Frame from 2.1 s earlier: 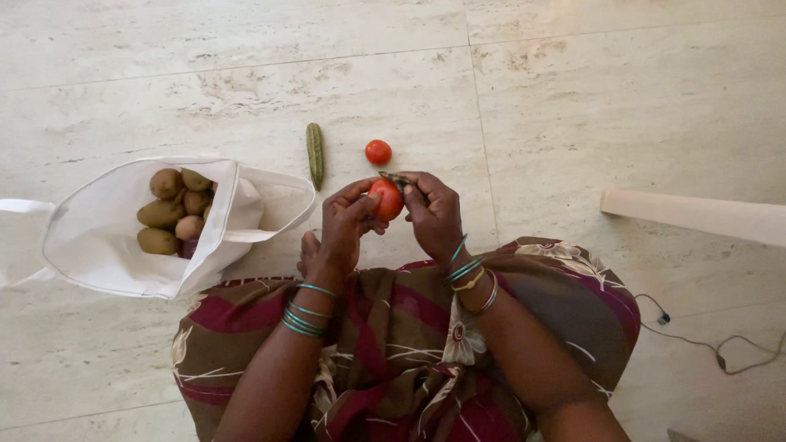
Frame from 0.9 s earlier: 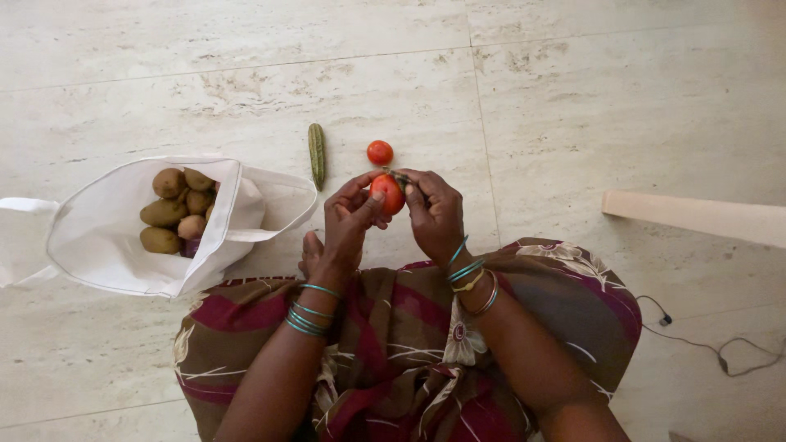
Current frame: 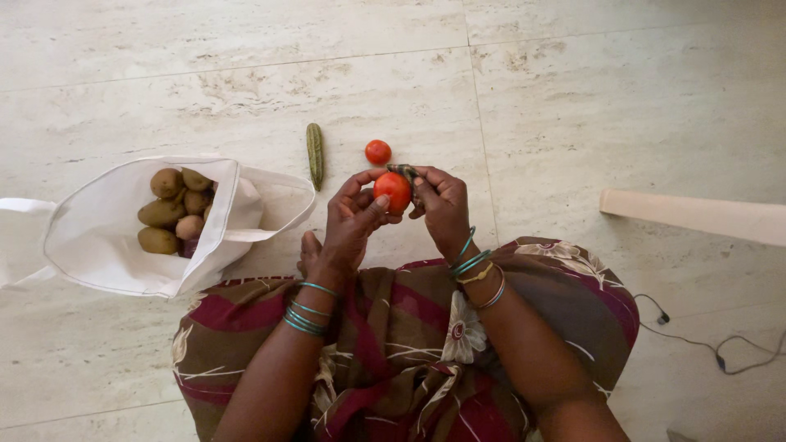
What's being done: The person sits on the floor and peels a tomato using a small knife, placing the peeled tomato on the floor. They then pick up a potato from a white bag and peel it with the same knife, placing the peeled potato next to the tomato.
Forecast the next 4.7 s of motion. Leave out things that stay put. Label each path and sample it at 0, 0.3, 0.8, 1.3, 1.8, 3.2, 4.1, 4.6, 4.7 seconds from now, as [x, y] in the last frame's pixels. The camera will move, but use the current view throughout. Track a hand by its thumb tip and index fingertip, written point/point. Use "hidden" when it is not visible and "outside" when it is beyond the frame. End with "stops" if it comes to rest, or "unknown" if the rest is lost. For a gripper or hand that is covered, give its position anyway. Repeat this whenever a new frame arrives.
red tomato: [392, 193] [379, 182] [369, 180] [392, 194] [388, 197] [377, 180] [374, 188] [388, 193] [382, 187]
folded green checked cloth: [404, 173] [404, 196] [386, 178] [401, 175] [395, 180] [399, 180] [390, 181] [410, 188] [405, 188]
left hand: [386, 197]/[384, 172] [376, 189]/[367, 167] [375, 186]/[358, 170] [394, 200]/[384, 177] [385, 196]/[384, 176] [371, 187]/[365, 168] [383, 193]/[372, 170] [376, 197]/[367, 166] [373, 194]/[369, 165]
right hand: [417, 178]/[402, 170] [406, 187]/[394, 180] [393, 195]/[388, 169] [412, 182]/[400, 169] [406, 186]/[393, 171] [402, 189]/[397, 166] [397, 196]/[386, 176] [410, 184]/[393, 183] [406, 189]/[395, 179]

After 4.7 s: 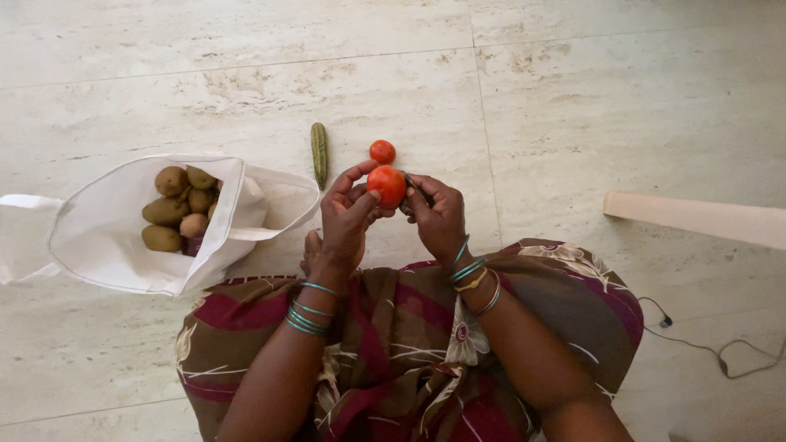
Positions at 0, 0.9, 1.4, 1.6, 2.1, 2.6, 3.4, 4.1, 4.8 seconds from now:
red tomato: [386, 185] [395, 196] [370, 177] [388, 188] [372, 181] [392, 198] [395, 201] [372, 186] [380, 195]
folded green checked cloth: [409, 187] [408, 175] [391, 180] [401, 174] [394, 180] [409, 182] [405, 181] [390, 181] [390, 180]
left hand: [377, 192]/[374, 163] [389, 195]/[390, 180] [368, 180]/[365, 153] [390, 196]/[385, 161] [369, 180]/[354, 160] [395, 197]/[379, 174] [391, 193]/[389, 175] [367, 179]/[363, 168] [375, 185]/[372, 169]
right hand: [410, 188]/[399, 177] [417, 182]/[406, 170] [395, 196]/[387, 176] [408, 187]/[401, 168] [400, 191]/[394, 173] [415, 184]/[404, 174] [413, 185]/[403, 177] [392, 198]/[387, 176] [395, 194]/[385, 176]

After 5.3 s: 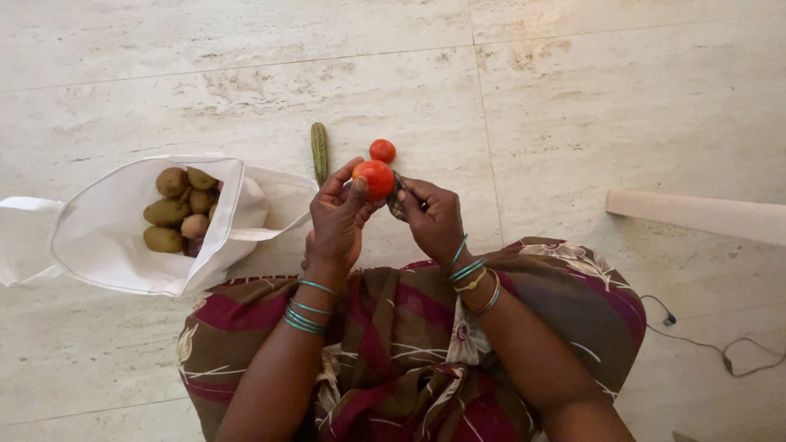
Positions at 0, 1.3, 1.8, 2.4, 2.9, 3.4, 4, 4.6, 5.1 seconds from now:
red tomato: [373, 179] [375, 179] [395, 188] [376, 180] [369, 177] [393, 193] [395, 197] [384, 181] [394, 194]
folded green checked cloth: [398, 196] [394, 176] [417, 191] [397, 172] [389, 178] [409, 176] stops
left hand: [361, 181]/[361, 160] [379, 187]/[365, 175] [385, 196]/[383, 175] [380, 187]/[370, 172] [373, 183]/[363, 161] [401, 201]/[374, 165] [399, 204]/[386, 178] [382, 189]/[375, 166] [392, 197]/[387, 178]
right hand: [398, 190]/[391, 177] [398, 192]/[395, 168] [414, 184]/[399, 176] [399, 193]/[396, 171] [391, 196]/[384, 177] [417, 180]/[408, 169] [415, 182]/[406, 171] [408, 186]/[401, 169] [415, 180]/[406, 172]

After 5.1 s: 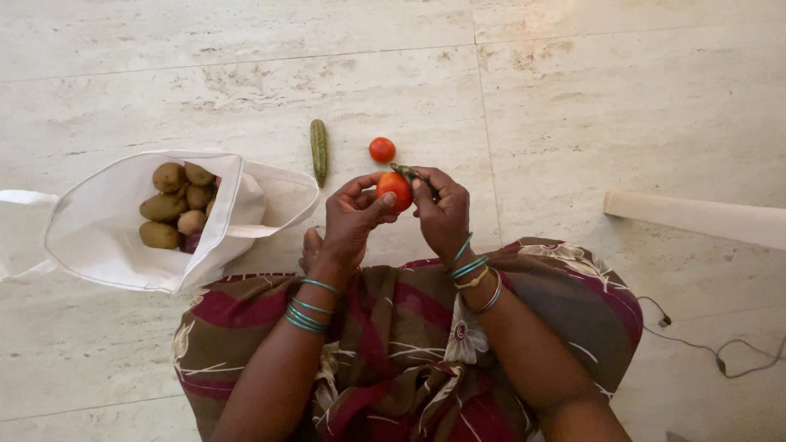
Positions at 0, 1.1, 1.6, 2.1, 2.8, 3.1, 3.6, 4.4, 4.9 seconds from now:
red tomato: [394, 192] [382, 178] [379, 177] [395, 197] [390, 184] [374, 177] [383, 180] [344, 145] [358, 157]
folded green checked cloth: [408, 174] [403, 176] [396, 171] [408, 180] [409, 170] [395, 179] [406, 177] [422, 166] [428, 160]
left hand: [392, 195]/[387, 176] [389, 192]/[376, 157] [388, 190]/[353, 158] [399, 207]/[367, 153] [390, 192]/[379, 161] [377, 189]/[364, 170] [385, 192]/[371, 170] [349, 152]/[334, 128] [364, 163]/[346, 145]
right hand: [415, 178]/[406, 170] [404, 185]/[401, 166] [397, 193]/[391, 171] [415, 182]/[405, 170] [414, 180]/[407, 162] [399, 193]/[394, 168] [409, 184]/[403, 165] [432, 166]/[426, 157] [439, 160]/[433, 151]

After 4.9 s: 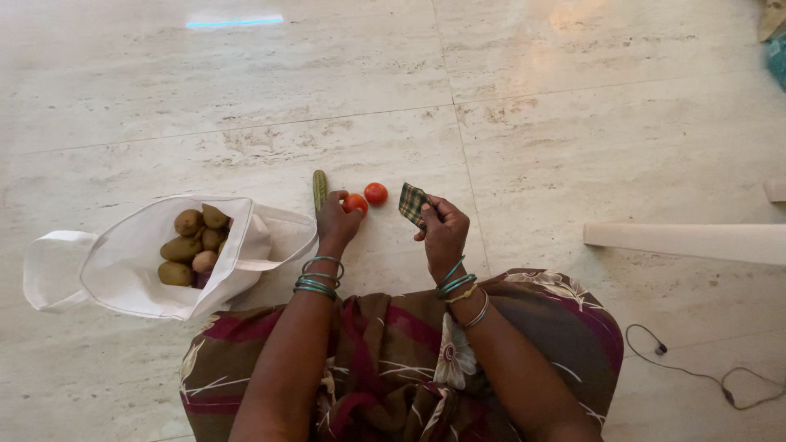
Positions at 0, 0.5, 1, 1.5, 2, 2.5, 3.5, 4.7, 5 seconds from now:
folded green checked cloth: [414, 204] [416, 202] [415, 202] [419, 201] [418, 202] [416, 202] [413, 203] [410, 205] [388, 219]
brown potato: [215, 216] [215, 216] [215, 216] [215, 216] [215, 216] [200, 206] [337, 227] [313, 212] [351, 233]
green ridged gourd: [321, 194] [321, 194] [307, 188] stops
left hand: [360, 210]/[345, 196] [351, 198]/[344, 183] [351, 197]/[340, 179] [244, 176]/[242, 168] [223, 198]/[205, 194] [234, 196]/[203, 187] [376, 215]/[367, 212] [331, 191]/[330, 190] [358, 222]/[364, 206]
right hand: [423, 204]/[418, 197] [427, 201]/[421, 193] [427, 200]/[420, 193] [431, 200]/[425, 193] [429, 200]/[424, 194] [428, 201]/[423, 193] [424, 201]/[419, 194] [421, 202]/[417, 197] [396, 218]/[391, 210]

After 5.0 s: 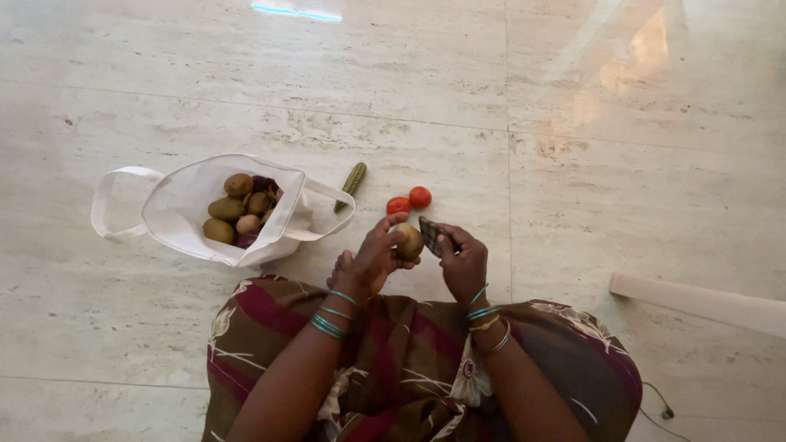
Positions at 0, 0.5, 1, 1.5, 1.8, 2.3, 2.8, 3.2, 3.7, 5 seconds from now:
folded green checked cloth: [432, 235] [430, 228] [433, 223] [430, 220] [436, 218] [427, 220] [430, 222] [436, 221] stops
brown potato: [408, 241] [416, 230] [417, 225] [417, 223] [421, 224] [418, 226] [418, 227] [424, 236] [419, 225] [426, 234]
left hand: [402, 231]/[408, 218] [411, 227]/[421, 210] [419, 226]/[426, 217] [414, 222]/[421, 212] [413, 220]/[423, 212] [415, 219]/[424, 214] [418, 223]/[425, 216] [426, 233]/[428, 220] [419, 224]/[419, 210] [427, 229]/[432, 222]
right hand: [441, 234]/[437, 225] [432, 237]/[431, 218] [434, 233]/[433, 213] [434, 233]/[433, 213] [440, 228]/[438, 207] [433, 234]/[431, 213] [437, 233]/[433, 213] [444, 228]/[437, 213] [439, 231]/[434, 212] [445, 224]/[441, 209]

